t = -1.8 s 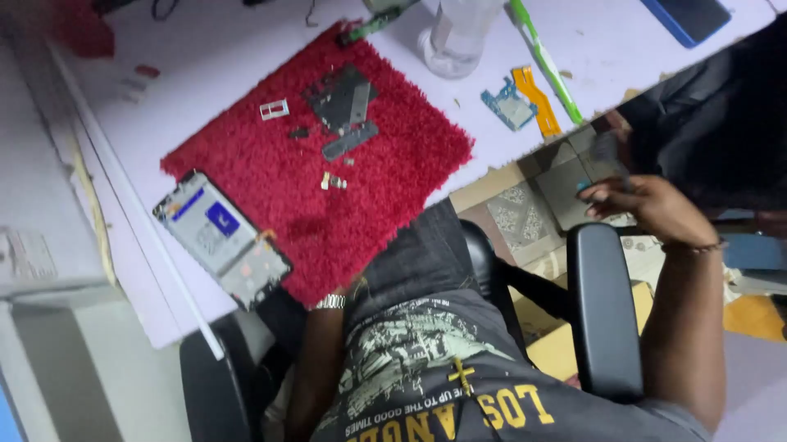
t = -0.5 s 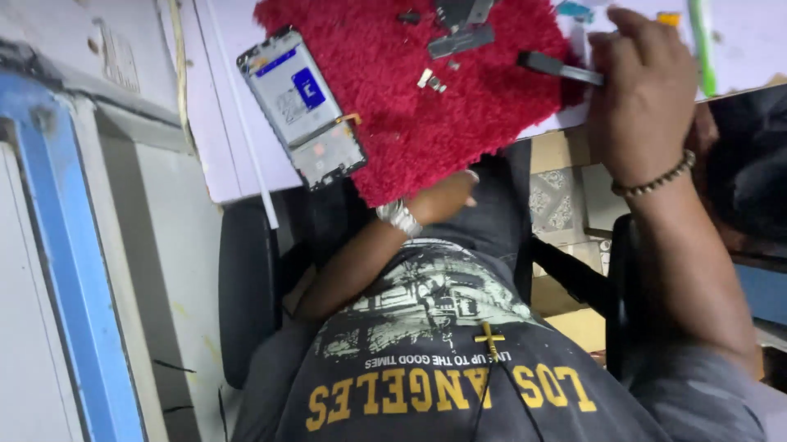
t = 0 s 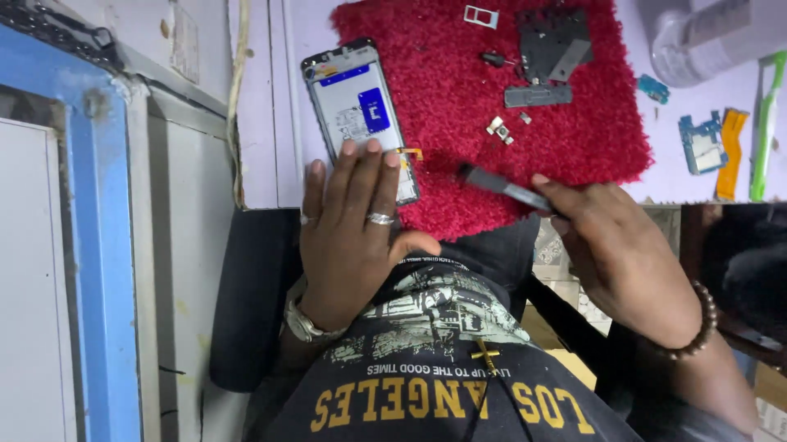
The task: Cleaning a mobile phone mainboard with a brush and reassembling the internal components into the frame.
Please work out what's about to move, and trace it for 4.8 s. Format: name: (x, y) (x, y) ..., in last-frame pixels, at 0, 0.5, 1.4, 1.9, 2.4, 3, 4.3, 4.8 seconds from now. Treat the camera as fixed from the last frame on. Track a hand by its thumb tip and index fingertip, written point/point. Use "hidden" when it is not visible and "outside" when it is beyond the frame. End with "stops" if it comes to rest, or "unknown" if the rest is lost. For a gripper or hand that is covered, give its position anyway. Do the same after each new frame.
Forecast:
opened phone frame with battery: (360, 123) (365, 132) (398, 170) (424, 160) (436, 157) (440, 141) (447, 146) (431, 144)
black cleaning brush: (541, 203) (494, 177) (604, 170) hidden hidden (662, 177) hidden hidden
clear plastic bottle: (719, 39) (719, 39) (719, 39) hidden hidden (576, 125) hidden hidden
left hand: (447, 253)/(400, 161) (441, 232)/(399, 151) (447, 244)/(441, 207) (456, 233)/(454, 216) (461, 242)/(448, 219) (431, 217)/(425, 221) (449, 234)/(432, 224) (444, 237)/(429, 219)
right hand: (561, 223)/(546, 180) (517, 204)/(479, 173) (605, 168)/(607, 164) unknown

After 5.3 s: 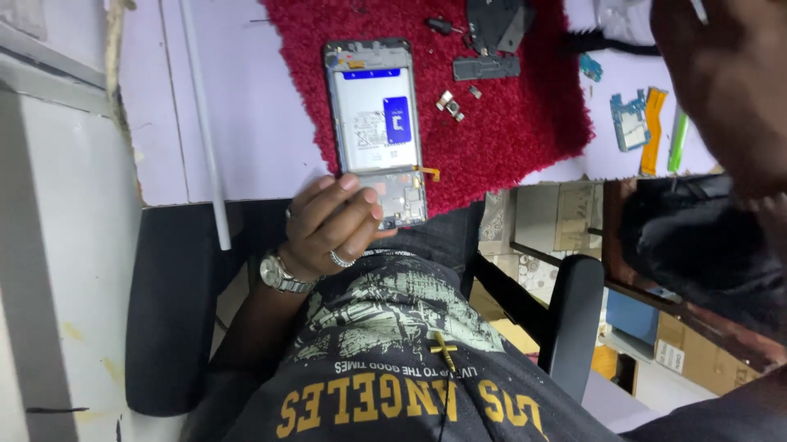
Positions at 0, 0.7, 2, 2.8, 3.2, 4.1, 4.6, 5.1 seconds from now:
opened phone frame with battery: (376, 135) (381, 129) (382, 133) (382, 133) (389, 135) (386, 132) (388, 131) (378, 160)
black cleaning brush: (639, 49) (436, 163) (480, 202) (489, 198) (487, 212) (490, 201) (507, 194) (452, 61)
left hand: (382, 212)/(376, 212) (374, 206)/(371, 213) (372, 215)/(365, 216) (374, 194)/(353, 210) (368, 201)/(357, 211) (366, 198)/(355, 210) (369, 200)/(357, 209) (378, 243)/(375, 251)
right hand: (666, 34)/(699, 68) (425, 187)/(456, 146) (497, 194)/(448, 178) (502, 197)/(446, 190) (506, 196)/(450, 187) (498, 199)/(462, 185) (513, 194)/(489, 179) (475, 77)/(463, 44)

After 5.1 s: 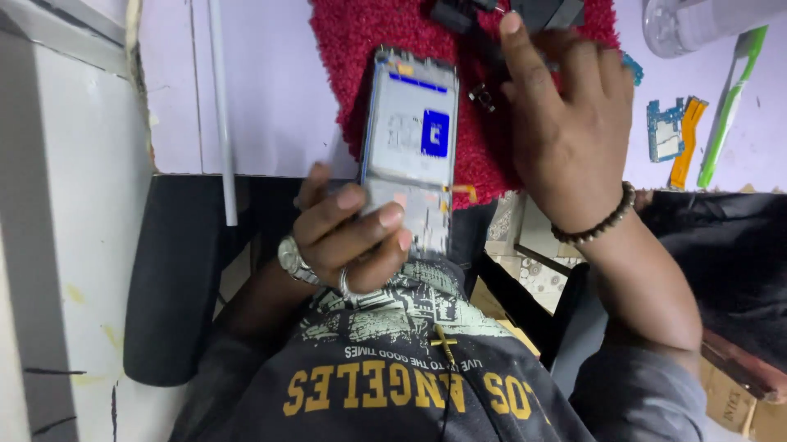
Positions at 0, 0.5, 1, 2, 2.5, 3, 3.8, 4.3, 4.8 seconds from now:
opened phone frame with battery: (409, 147) (458, 338) (485, 216) (389, 186) (427, 152) (426, 153) (382, 199) (388, 212) (394, 164)
black cleaning brush: (494, 49) (497, 82) stops
left hand: (400, 233)/(397, 241) (431, 359)/(443, 316) (403, 231)/(474, 193) (347, 203)/(443, 147) (395, 156)/(470, 109) (412, 157)/(465, 107) (448, 241)/(423, 180) (447, 247)/(438, 164) (401, 220)/(431, 105)
right hand: (518, 69)/(515, 31) (474, 378)/(482, 248) (456, 273)/(565, 182) (422, 308)/(465, 215) (444, 261)/(492, 181) (453, 255)/(492, 177) (456, 266)/(503, 196) (451, 257)/(495, 194) (458, 289)/(493, 206)

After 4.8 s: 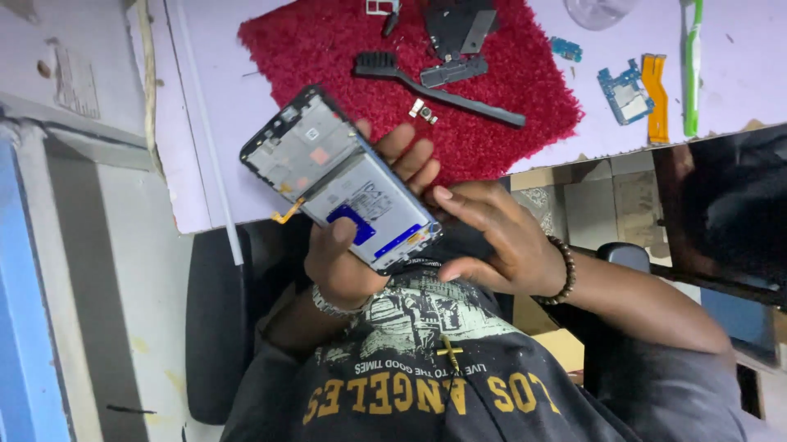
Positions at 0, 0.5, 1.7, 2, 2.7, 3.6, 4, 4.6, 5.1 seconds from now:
opened phone frame with battery: (341, 180) (425, 217) (476, 230) (474, 236) (477, 243) (479, 239) stops
blue phone mainboard: (626, 93) (626, 93) (630, 92) (514, 200) (495, 202) (489, 196) (495, 196) (495, 201) (495, 207)
left hand: (350, 223)/(366, 128) (407, 240)/(485, 217) (431, 190)/(531, 208) (424, 199)/(519, 239) (432, 211)/(521, 254) (429, 206)/(523, 226) (432, 207)/(527, 230) (455, 228)/(469, 189) (462, 239)/(474, 221)
right hand: (440, 281)/(446, 198) (536, 288)/(540, 280) (612, 129)/(683, 82) (508, 233)/(542, 204) (505, 233)/(526, 207) (500, 231)/(516, 185) (514, 213)/(518, 155) (506, 215)/(510, 171) (505, 221)/(514, 174)

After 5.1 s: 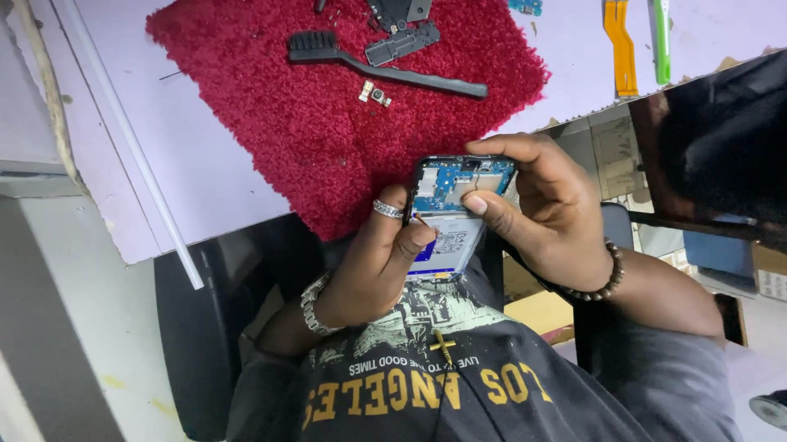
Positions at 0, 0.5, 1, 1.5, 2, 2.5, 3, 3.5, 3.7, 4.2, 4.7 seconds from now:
opened phone frame with battery: (453, 220) (449, 211) (457, 214) (465, 214) (464, 212) (447, 207) (361, 179) (339, 195) (327, 163) (324, 164) (309, 176)
blue phone mainboard: (460, 187) (455, 178) (463, 186) (471, 192) (470, 188) (448, 165) (321, 152) (287, 165) (274, 137) (273, 141) (267, 157)
orange and black flex cable: (621, 48) (621, 48) (621, 48) (621, 48) (621, 48) (621, 48) (621, 48) (621, 48) (621, 48) (603, 83) (360, 172)
left hand: (429, 226)/(441, 203) (423, 214)/(436, 188) (431, 227)/(440, 192) (437, 238)/(435, 196) (441, 234)/(436, 196) (421, 211)/(432, 176) (360, 236)/(309, 167) (300, 179)/(309, 140) (282, 155)/(271, 91) (287, 153)/(294, 86) (281, 172)/(288, 104)
right hand: (472, 200)/(476, 148) (458, 207)/(477, 129) (454, 211)/(479, 137) (455, 216)/(491, 135) (455, 207)/(485, 145) (481, 173)/(472, 102) (428, 238)/(437, 149) (501, 164)/(498, 111) (565, 105)/(624, 36) (627, 99)/(621, 81) (422, 174)/(399, 160)

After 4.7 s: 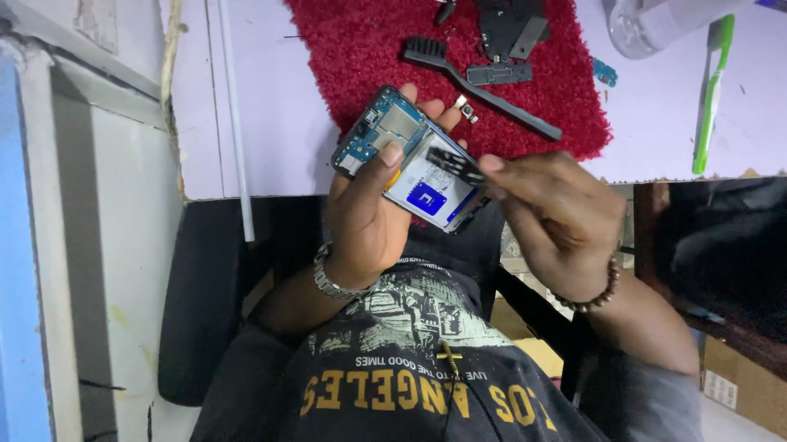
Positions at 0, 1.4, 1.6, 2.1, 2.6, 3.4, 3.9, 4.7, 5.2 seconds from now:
blue phone mainboard: (381, 133) (375, 132) (375, 131) (377, 134) (375, 140) (379, 151) (378, 156) stops
orange and black flex cable: (467, 169) (467, 157) (475, 160) (500, 167) (422, 179) (424, 166) (425, 163) stops
left hand: (395, 150)/(412, 92) (391, 148)/(400, 91) (393, 146)/(399, 90) (394, 149)/(398, 92) (392, 157)/(407, 97) (391, 167)/(405, 109) (390, 168)/(403, 108) (390, 171)/(405, 112) (390, 171)/(408, 113)
right hand: (511, 187)/(497, 169) (473, 197)/(498, 148) (483, 187)/(503, 168) (494, 172)/(526, 123) (424, 201)/(435, 170) (406, 180)/(418, 156) (408, 179)/(419, 154) (414, 176)/(416, 153) (415, 189)/(420, 163)

